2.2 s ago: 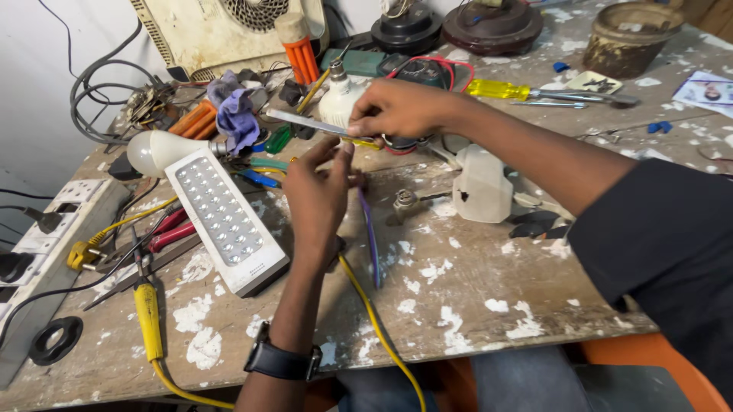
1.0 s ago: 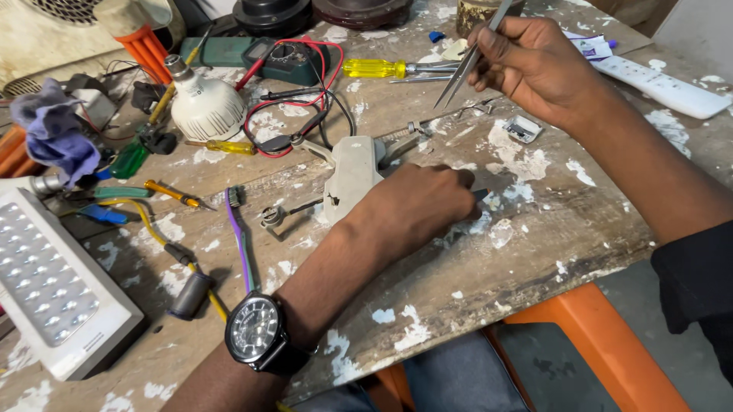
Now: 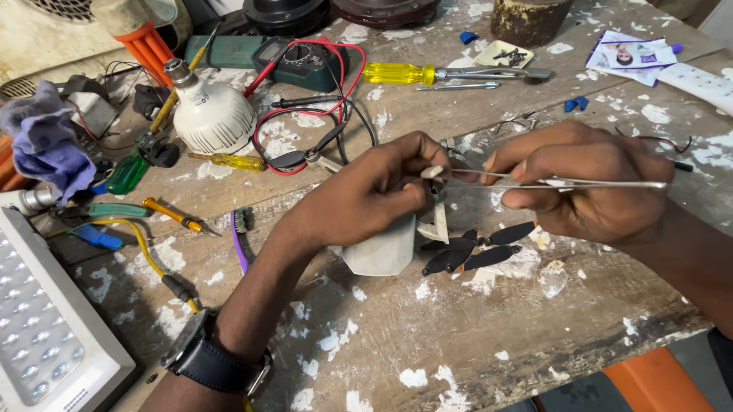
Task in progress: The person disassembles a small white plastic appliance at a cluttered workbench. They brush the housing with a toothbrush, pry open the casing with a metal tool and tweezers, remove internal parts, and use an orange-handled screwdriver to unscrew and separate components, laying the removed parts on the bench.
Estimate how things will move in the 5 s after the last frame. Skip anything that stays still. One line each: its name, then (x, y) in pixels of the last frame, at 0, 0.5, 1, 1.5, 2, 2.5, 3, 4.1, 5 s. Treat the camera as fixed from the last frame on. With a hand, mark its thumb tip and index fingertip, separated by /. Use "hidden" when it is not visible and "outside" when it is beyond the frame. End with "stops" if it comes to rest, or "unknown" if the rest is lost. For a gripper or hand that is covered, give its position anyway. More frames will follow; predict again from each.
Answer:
metal tweezers: (561, 181) (519, 269) (513, 267) (503, 272) (499, 270) (501, 272) (495, 286) (542, 127) (552, 249)
small white plastic drone with folding arms: (381, 235) (385, 240) (382, 238) (385, 237) (386, 237) (390, 234) (393, 232) (394, 226) (396, 226)
left hand: (423, 198)/(446, 175) (412, 225)/(427, 195) (404, 216)/(410, 194) (406, 217)/(399, 200) (407, 219)/(392, 204) (413, 220)/(395, 204) (414, 218)/(397, 204) (429, 220)/(407, 201) (436, 212)/(421, 195)
right hand: (519, 200)/(538, 165) (484, 276)/(498, 244) (479, 279)/(500, 247) (476, 284)/(485, 252) (473, 278)/(477, 251) (473, 282)/(486, 258) (465, 264)/(458, 241) (491, 155)/(498, 156) (496, 244)/(499, 217)

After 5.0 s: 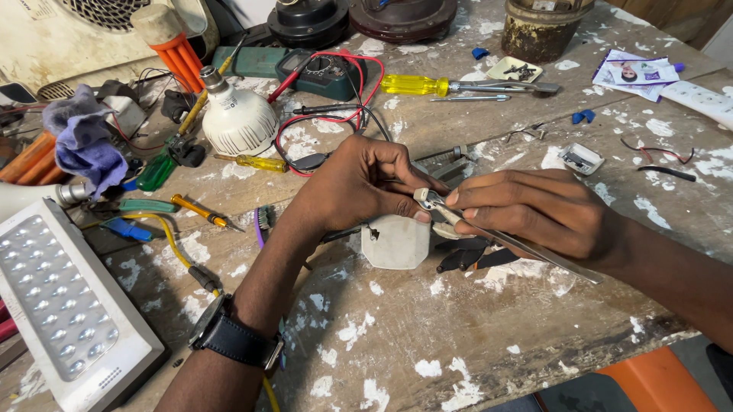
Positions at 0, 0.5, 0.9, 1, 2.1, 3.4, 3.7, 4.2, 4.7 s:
metal tweezers: (513, 243) (487, 270) (483, 273) (480, 273) (488, 275) (573, 120) (557, 98) (526, 116) (533, 114)
left hand: (424, 213)/(411, 198) (423, 213)/(415, 200) (421, 214)/(414, 200) (421, 215)/(416, 202) (424, 221)/(420, 204) (430, 215)/(422, 198) (430, 214)/(421, 195) (432, 220)/(459, 137) (429, 220)/(457, 152)
right hand: (470, 239)/(471, 215) (465, 241)/(452, 220) (455, 238)/(446, 219) (453, 237)/(446, 218) (467, 238)/(485, 237) (515, 141)/(531, 137) (519, 127)/(518, 118) (489, 146)/(489, 136) (491, 143)/(492, 130)

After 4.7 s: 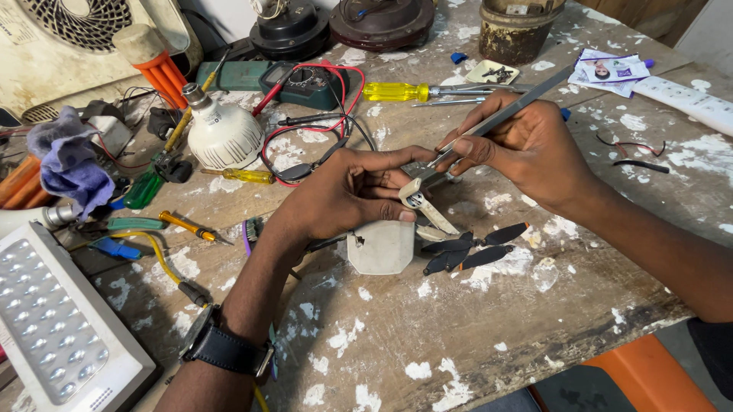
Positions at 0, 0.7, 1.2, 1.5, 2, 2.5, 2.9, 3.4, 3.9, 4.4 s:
metal tweezers: (502, 116) (507, 126) (508, 140) (511, 145) (504, 192) (506, 192) (495, 227) (498, 223) (510, 215) (505, 238)
small white plastic drone with folding arms: (380, 237) (378, 237) (376, 239) (375, 239) (374, 241) (375, 241) (376, 240) (379, 239) (392, 228) (397, 229)
left hand: (410, 221)/(434, 155) (406, 222)/(424, 148) (404, 219)/(422, 162) (402, 219)/(421, 179) (403, 221)/(420, 182) (404, 221)/(422, 177) (402, 219)/(419, 181) (403, 219)/(416, 184) (419, 211)/(425, 186) (421, 209)/(428, 184)
right hand: (465, 145)/(466, 132) (462, 156)/(466, 135) (460, 162)/(465, 140) (459, 159)/(469, 140) (447, 202)/(455, 182) (447, 216)/(458, 193) (448, 227)/(444, 210) (456, 224)/(441, 210) (454, 206)/(444, 198) (457, 214)/(466, 203)

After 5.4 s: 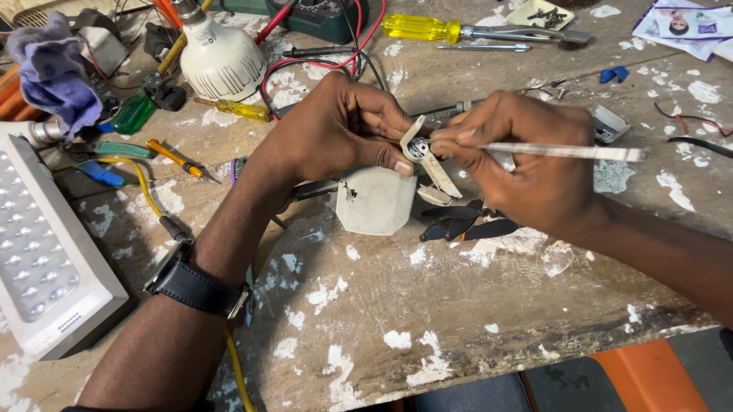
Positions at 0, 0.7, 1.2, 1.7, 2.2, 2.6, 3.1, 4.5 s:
metal tweezers: (533, 149) (534, 173) (504, 223) (494, 229) (496, 226) (493, 227) (498, 226) (557, 145)
left hand: (404, 165)/(413, 140) (412, 168)/(422, 144) (421, 167)/(431, 143) stops
right hand: (442, 145)/(475, 147) (456, 173)/(469, 160) (458, 174)/(468, 169) (451, 179)/(474, 178) (450, 180)/(474, 177) (446, 181)/(482, 182) (446, 170)/(475, 176) (485, 156)/(502, 142)

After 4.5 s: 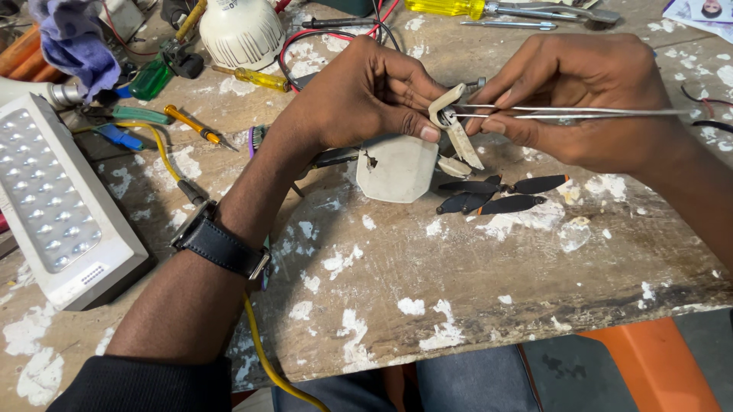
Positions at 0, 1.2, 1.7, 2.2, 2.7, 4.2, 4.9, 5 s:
metal tweezers: (569, 112) (563, 129) (525, 163) (504, 184) (530, 147) (582, 39) (587, 46) (584, 54)
left hand: (432, 135)/(443, 110) (434, 134)/(448, 105) (433, 131)/(447, 103) (431, 131)/(442, 108) (433, 136)/(440, 113) (465, 113)/(425, 112) (467, 100)/(442, 106) (465, 100)/(443, 103)
right hand: (498, 123)/(516, 109) (501, 140)/(506, 115) (479, 147)/(480, 124) (469, 139)/(475, 130) (472, 91)/(498, 97) (510, 95)/(519, 76) (503, 84)/(533, 68) (499, 86)/(532, 72)

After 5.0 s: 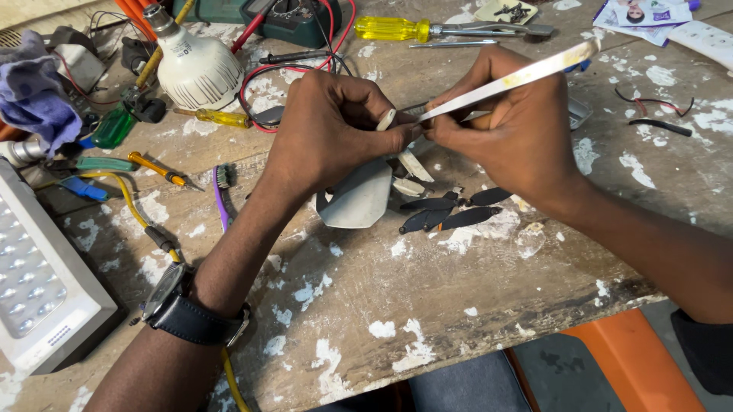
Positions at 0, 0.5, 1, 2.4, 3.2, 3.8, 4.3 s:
metal tweezers: (504, 84) (497, 97) (469, 66) (448, 134) (445, 64) (319, 72) (212, 105)
left hand: (406, 132)/(387, 136) (409, 138)/(395, 136) (379, 162)/(378, 144) (369, 166)/(379, 144) (363, 163)/(379, 138) (343, 161)/(348, 118) (158, 208)/(163, 181)
right hand: (435, 117)/(461, 103) (442, 113)/(463, 98) (451, 102)/(453, 78) (436, 134)/(437, 120) (440, 93)/(433, 96) (336, 57)/(337, 40) (158, 157)/(182, 142)

